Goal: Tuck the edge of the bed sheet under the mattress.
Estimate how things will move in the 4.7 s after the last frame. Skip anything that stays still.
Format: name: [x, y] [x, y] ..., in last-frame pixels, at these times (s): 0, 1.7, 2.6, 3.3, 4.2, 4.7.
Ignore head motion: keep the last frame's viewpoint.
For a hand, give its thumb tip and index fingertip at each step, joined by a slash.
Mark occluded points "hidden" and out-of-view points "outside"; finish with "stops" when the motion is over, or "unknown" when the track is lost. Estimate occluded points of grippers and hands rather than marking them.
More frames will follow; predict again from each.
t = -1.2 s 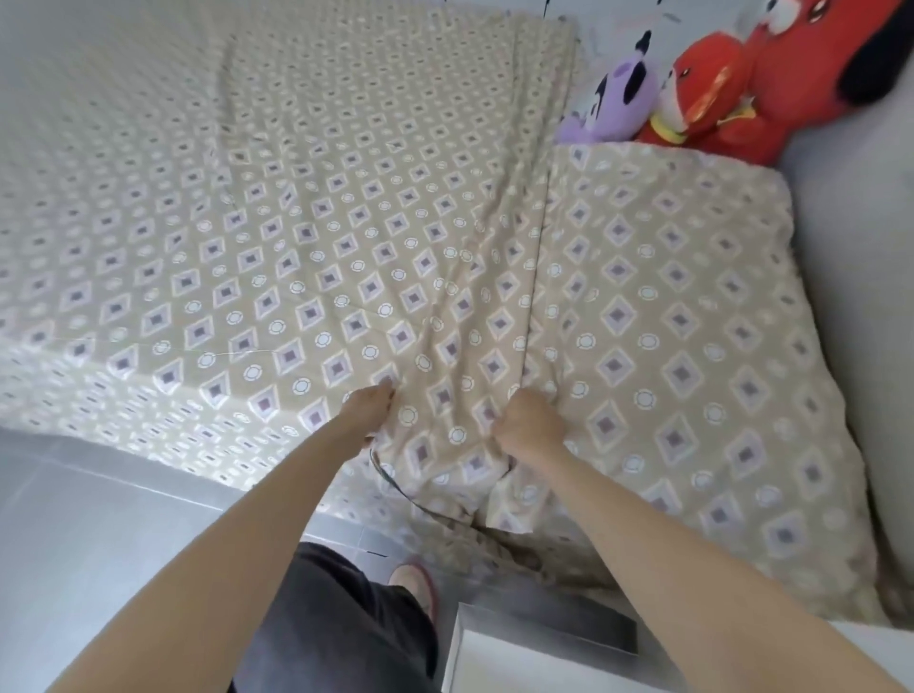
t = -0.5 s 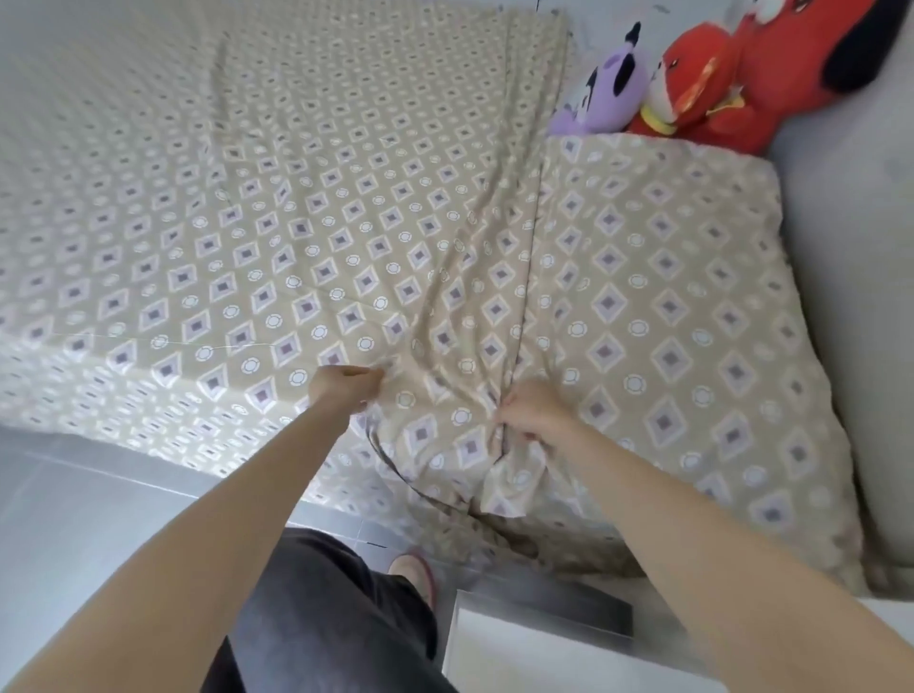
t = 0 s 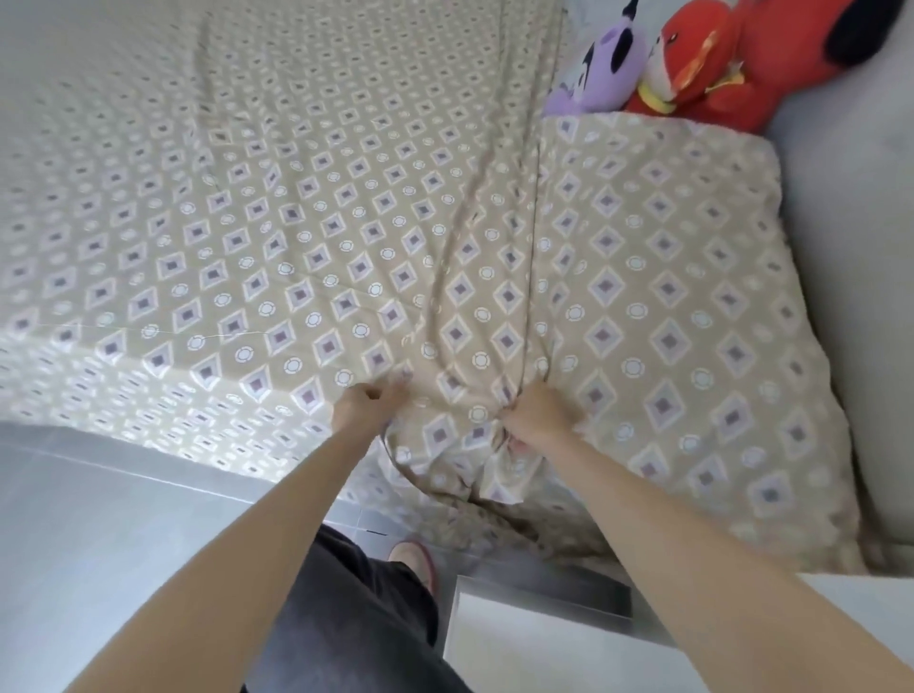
beige diamond-patterned bed sheet: [293, 207] [273, 342] [282, 340] [277, 344] [282, 343] [286, 322]
left hand: [402, 378]/[388, 409] [381, 483]/[365, 476] [344, 519]/[342, 507] [328, 504]/[346, 488] [364, 470]/[365, 467] [380, 462]/[370, 450]
right hand: [505, 412]/[514, 425] [441, 506]/[449, 497] [438, 479]/[433, 491] [452, 487]/[455, 486] [450, 465]/[453, 475] [448, 477]/[457, 470]

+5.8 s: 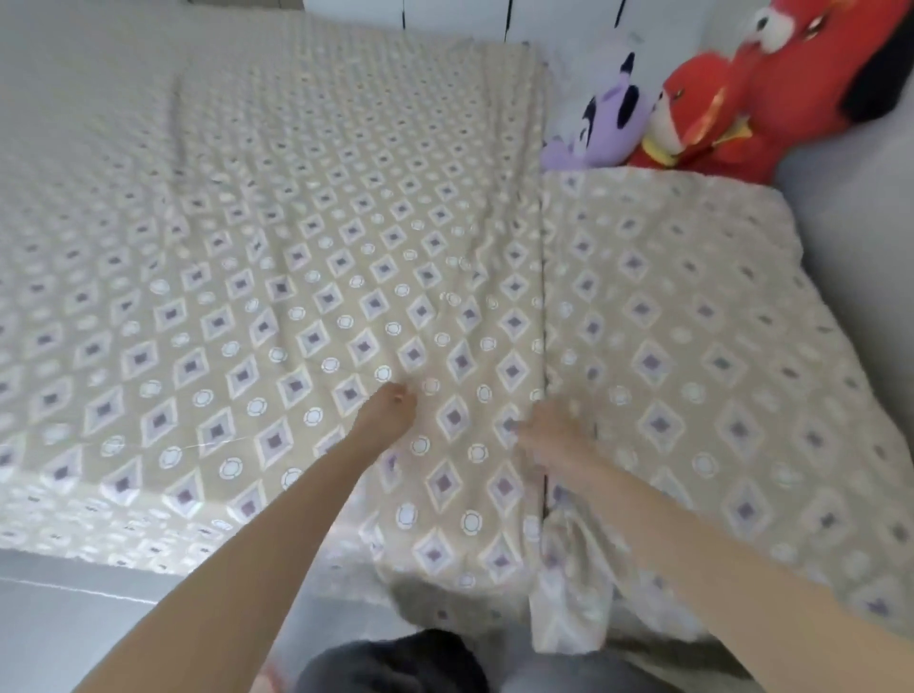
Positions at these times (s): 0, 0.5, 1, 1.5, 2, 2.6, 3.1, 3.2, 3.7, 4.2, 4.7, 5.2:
beige diamond-patterned bed sheet: [278, 272] [357, 203] [383, 176] [383, 140] [411, 135] [420, 133] [430, 132] [432, 131] [416, 134] [405, 154] [379, 173] [374, 217]
left hand: [408, 389]/[408, 392] [452, 268]/[461, 296] [437, 262]/[437, 269] [442, 240]/[451, 249] [483, 180]/[482, 189] [467, 172]/[469, 177] [459, 168]/[459, 166] [451, 169]/[458, 163] [476, 182]/[467, 197] [449, 199]/[443, 209] [445, 225]/[443, 248] [429, 262]/[423, 292]
right hand: [517, 427]/[522, 408] [545, 306]/[542, 323] [552, 305]/[545, 322] [549, 261]/[548, 276] [537, 200]/[537, 215] [547, 217]/[548, 221] [545, 204]/[547, 216] [547, 203]/[549, 214] [539, 212]/[551, 229] [550, 231]/[556, 250] [543, 239]/[555, 261] [548, 283]/[552, 306]

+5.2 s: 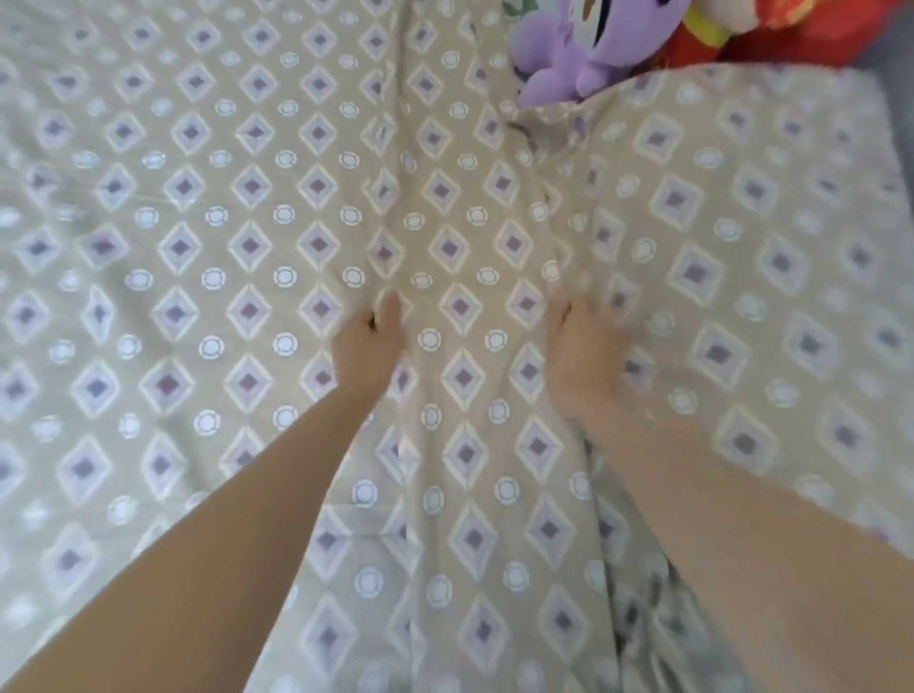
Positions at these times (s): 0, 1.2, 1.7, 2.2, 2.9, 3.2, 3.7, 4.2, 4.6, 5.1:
beige diamond-patterned bed sheet: [278, 250] [226, 359] [171, 270] [205, 76] [296, 36] [278, 17] outside outside outside [251, 17]
left hand: [386, 290]/[388, 339] [392, 556]/[385, 617] [358, 437]/[360, 434] [353, 165]/[362, 167] [397, 54]/[394, 68] [338, 38]/[349, 47] outside/[349, 34] outside/[359, 4] outside [381, 109]/[350, 130]
right hand: [566, 295]/[570, 316] [587, 506]/[585, 518] [566, 425]/[559, 414] [509, 123]/[504, 125] [512, 53]/[512, 59] [518, 61]/[520, 54] [498, 7]/[506, 23] [512, 17]/[511, 22] [484, 36]/outside [457, 135]/[461, 99]

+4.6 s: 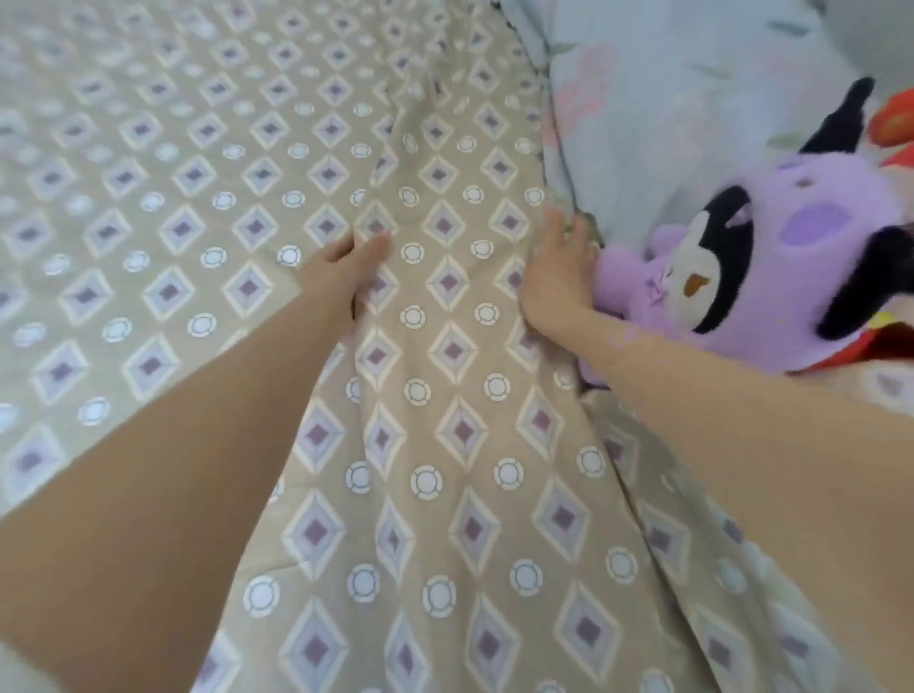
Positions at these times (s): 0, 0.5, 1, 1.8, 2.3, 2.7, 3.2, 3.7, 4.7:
beige diamond-patterned bed sheet: [278, 229] [224, 315] [194, 529] [66, 420] stops
left hand: [392, 234]/[380, 237] [408, 404]/[364, 435] [399, 587]/[350, 571] outside unknown
right hand: [533, 266]/[552, 206] [512, 418]/[513, 362] outside/[589, 608] outside unknown

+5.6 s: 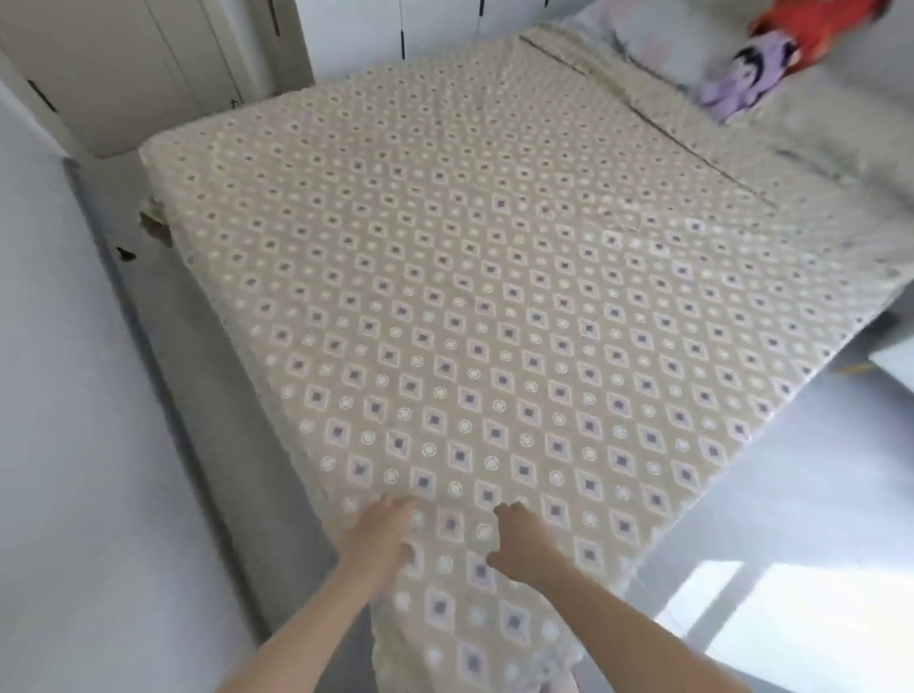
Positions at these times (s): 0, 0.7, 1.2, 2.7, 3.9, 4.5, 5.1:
beige diamond-patterned bed sheet: [500, 272] [501, 306] [504, 299] [493, 383] [481, 444] [488, 403] [532, 270]
left hand: [405, 537]/[421, 491] [410, 509]/[426, 503] [406, 524]/[420, 522] [415, 661]/[414, 681] outside [426, 691]/[429, 690] [436, 458]/[446, 432]
right hand: [495, 550]/[498, 515] [525, 549]/[508, 536] [519, 560]/[508, 552] [518, 670]/[509, 671] outside outside [581, 449]/[560, 442]

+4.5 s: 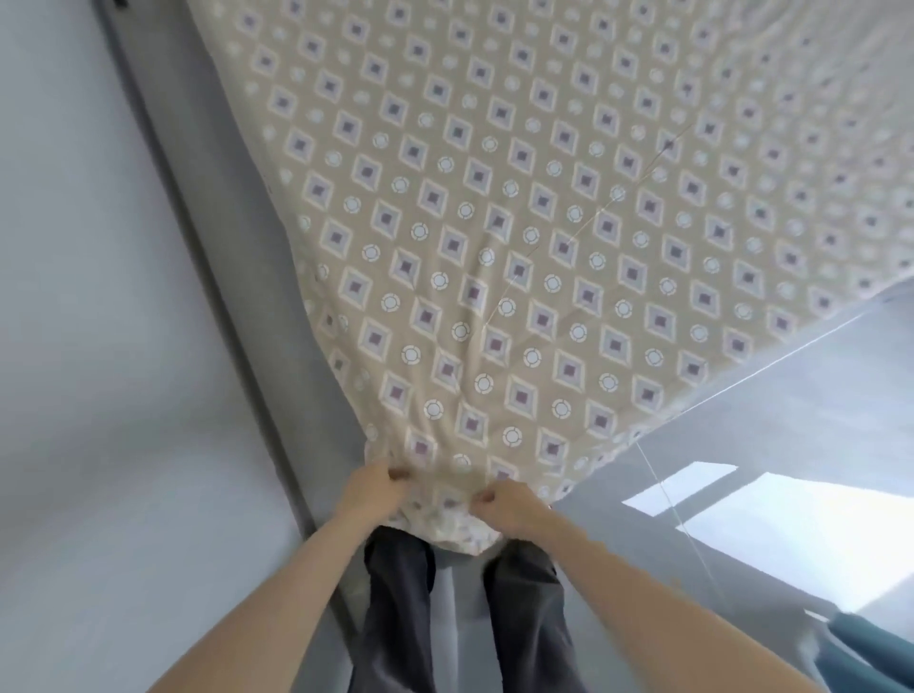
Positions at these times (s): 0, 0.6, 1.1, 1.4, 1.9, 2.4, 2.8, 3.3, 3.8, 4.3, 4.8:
beige diamond-patterned bed sheet: [528, 193] [610, 99] stops
left hand: [406, 478]/[410, 479] [441, 15]/outside unknown
right hand: [481, 505]/[490, 527] [700, 104]/[661, 103] outside outside unknown

